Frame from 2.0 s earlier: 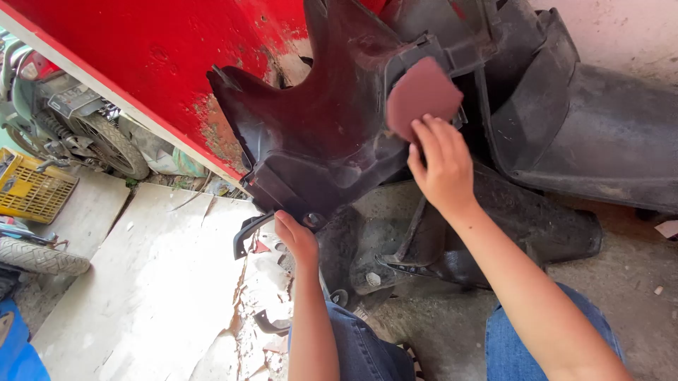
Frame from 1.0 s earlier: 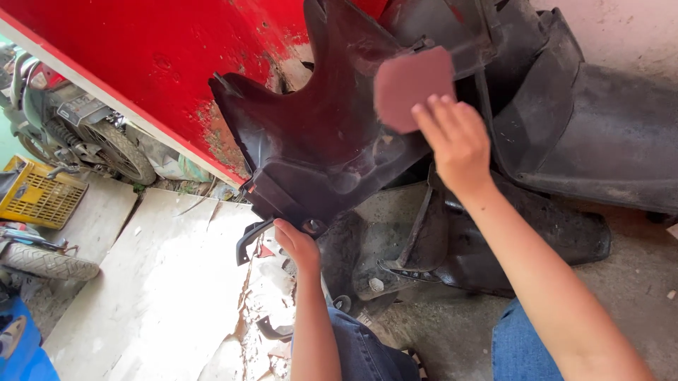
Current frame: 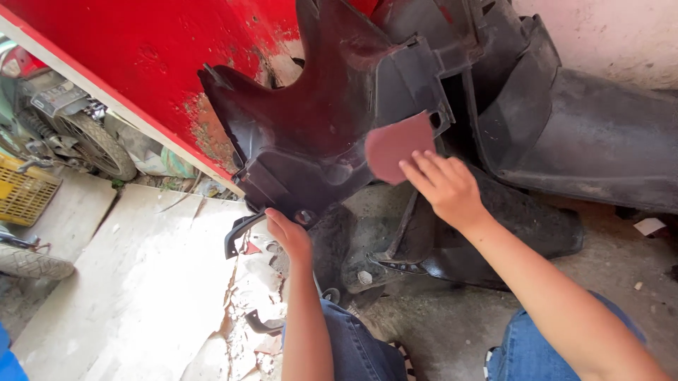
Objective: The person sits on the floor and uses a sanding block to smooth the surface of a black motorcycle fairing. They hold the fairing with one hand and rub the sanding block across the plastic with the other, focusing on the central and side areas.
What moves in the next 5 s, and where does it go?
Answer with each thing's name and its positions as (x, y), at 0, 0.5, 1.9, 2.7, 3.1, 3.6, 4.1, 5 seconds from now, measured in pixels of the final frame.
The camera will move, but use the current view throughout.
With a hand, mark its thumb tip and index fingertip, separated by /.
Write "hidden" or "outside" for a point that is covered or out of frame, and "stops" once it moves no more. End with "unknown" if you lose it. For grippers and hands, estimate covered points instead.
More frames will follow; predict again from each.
reddish-brown sandpaper piece: (399, 147) (399, 150) (447, 144) (425, 49) (509, 102) outside (647, 380) outside
large black motorcycle fairing panel: (321, 119) (320, 118) (321, 117) (327, 115) (333, 108) (444, 96) (468, 179) (541, 216)
left hand: (266, 209)/(288, 209) (273, 210)/(288, 211) (254, 215)/(298, 202) (246, 132)/(261, 157) (284, 148)/(274, 154) (366, 243)/(331, 212) (402, 300)/(371, 283) (347, 244)/(344, 228)
right hand: (423, 178)/(406, 160) (432, 172)/(413, 154) (460, 112)/(454, 100) (440, 26)/(427, 30) (507, 75)/(509, 75) outside outside/(677, 349) outside

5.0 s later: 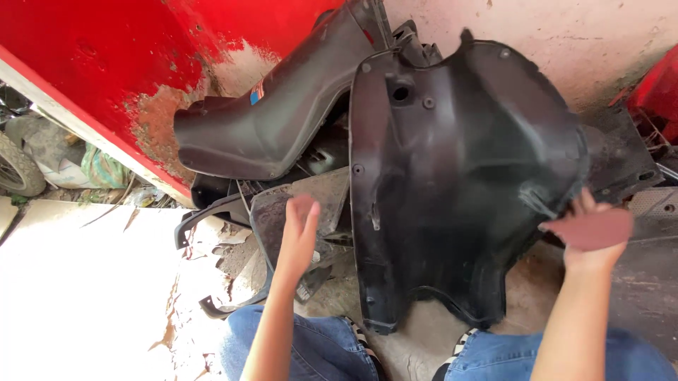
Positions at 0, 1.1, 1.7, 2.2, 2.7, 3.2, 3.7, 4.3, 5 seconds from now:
reddish-brown sandpaper piece: (589, 229) (521, 156) (512, 148) (488, 92) (497, 105) (490, 110) (464, 76) (465, 77) (479, 91)
large black motorcycle fairing panel: (450, 185) (425, 163) (419, 156) (417, 154) (423, 156) (429, 158) stops
left hand: (315, 207)/(308, 198) (338, 152)/(326, 145) (338, 152)/(329, 143) (340, 155)/(327, 142) (341, 157)/(329, 143) (312, 71)/(311, 70) (337, 74)/(333, 67) stops
right hand: (620, 207)/(596, 209) (526, 125)/(545, 98) (531, 105)/(557, 91) (471, 139)/(452, 132) (479, 134)/(479, 113) (477, 142)/(501, 88) (450, 109)/(475, 56) (454, 111)/(486, 54) (467, 120)/(507, 67)

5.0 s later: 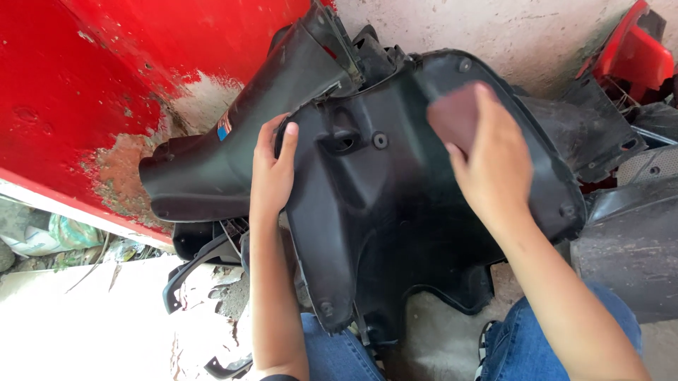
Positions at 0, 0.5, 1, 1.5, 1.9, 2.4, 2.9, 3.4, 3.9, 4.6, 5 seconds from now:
reddish-brown sandpaper piece: (458, 116) (474, 140) (480, 151) (378, 187) (318, 180) (314, 195) (329, 257) (328, 239) (328, 233) stops
left hand: (292, 126)/(289, 116) (285, 127)/(291, 119) (280, 130)/(291, 121) (276, 130)/(294, 119) (240, 134)/(290, 117) (230, 135)/(285, 116) (274, 133)/(285, 123) (291, 141)/(285, 122) stops
right hand: (450, 149)/(485, 88) (463, 172)/(503, 118) (469, 182)/(508, 128) (375, 204)/(407, 160) (315, 190)/(343, 141) (309, 215)/(341, 155) (322, 280)/(366, 220) (322, 254)/(361, 201) (340, 247)/(360, 201) (334, 247)/(358, 189) (330, 250)/(337, 191)

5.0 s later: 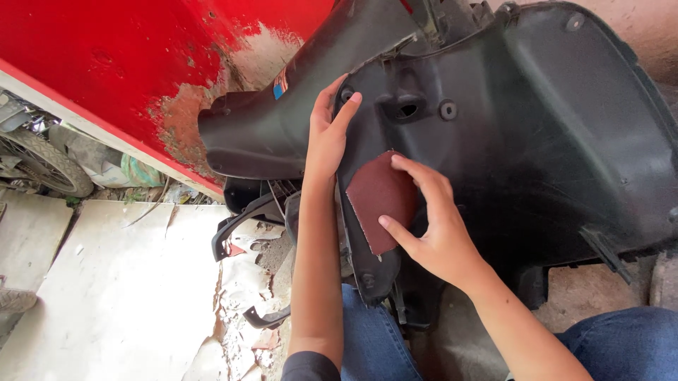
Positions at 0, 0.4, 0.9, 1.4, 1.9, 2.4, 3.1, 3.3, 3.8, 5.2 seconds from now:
reddish-brown sandpaper piece: (381, 199) (382, 236) (376, 166) (379, 194) (377, 191) (373, 194) (369, 194) (374, 248) (377, 259) (374, 246)
left hand: (356, 96)/(348, 74) (332, 85)/(348, 73) (305, 84)/(347, 74) (303, 86)/(344, 77) (305, 86)/(345, 77) (302, 86)/(344, 76) (310, 85)/(343, 77) (315, 87)/(341, 80) (318, 90)/(337, 81) (322, 92)/(316, 77)
right hand: (382, 223)/(400, 159) (383, 268)/(401, 206) (370, 190)/(398, 131) (375, 210)/(414, 152) (372, 212)/(416, 151) (368, 217)/(396, 168) (362, 217)/(401, 163) (367, 276)/(405, 228) (372, 287)/(409, 247) (368, 269)/(408, 226)

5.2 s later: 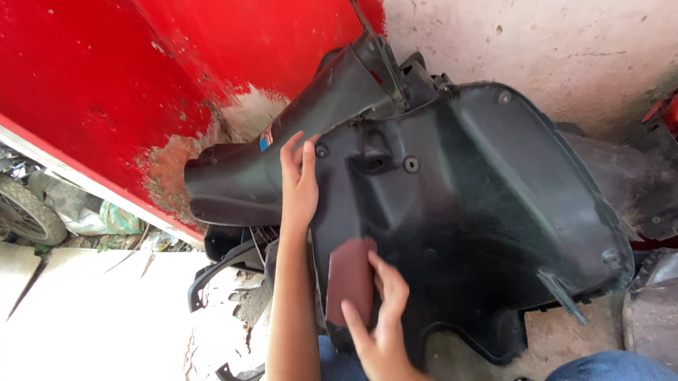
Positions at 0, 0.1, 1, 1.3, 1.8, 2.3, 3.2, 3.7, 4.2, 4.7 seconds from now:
reddish-brown sandpaper piece: (351, 282) (350, 253) (346, 195) (346, 191) (340, 200) (339, 201) (343, 212) (355, 217) (352, 275) (371, 228)
right hand: (345, 304)/(380, 263) (345, 271)/(381, 230) (346, 210)/(384, 169) (345, 205)/(395, 164) (340, 217)/(352, 172) (339, 220)/(333, 192) (340, 235)/(342, 198) (357, 232)/(385, 190) (351, 300)/(388, 254) (377, 240)/(399, 206)

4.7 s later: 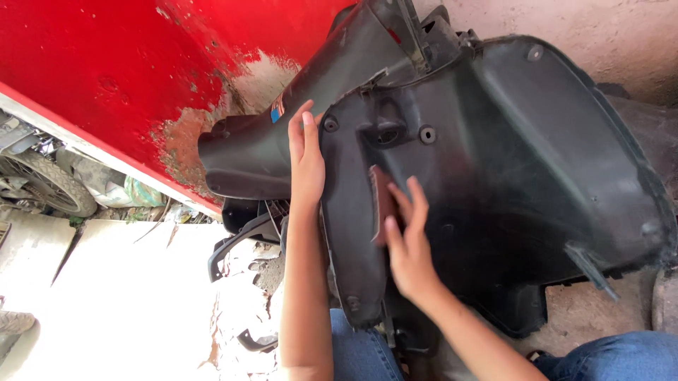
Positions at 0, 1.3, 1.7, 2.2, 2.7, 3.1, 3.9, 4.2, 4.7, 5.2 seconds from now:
reddish-brown sandpaper piece: (382, 204) (412, 170) (412, 172) (415, 175) (393, 184) (391, 184) (382, 179) (372, 185) (354, 180) (357, 182)
left hand: (303, 118)/(310, 104) (307, 117)/(311, 103) (306, 116)/(310, 103) (310, 117)/(316, 103) (307, 120)/(311, 105) (306, 119)/(309, 104) (318, 124)/(299, 101) (363, 193)/(354, 141) (323, 158)/(334, 155) (325, 159)/(334, 158)
right hand: (389, 218)/(414, 180) (416, 186)/(437, 147) (408, 193)/(422, 156) (433, 212)/(415, 180) (414, 212)/(406, 177) (404, 212)/(402, 164) (369, 179)/(393, 148) (369, 188)/(393, 156) (375, 221)/(373, 184) (390, 153)/(381, 141)

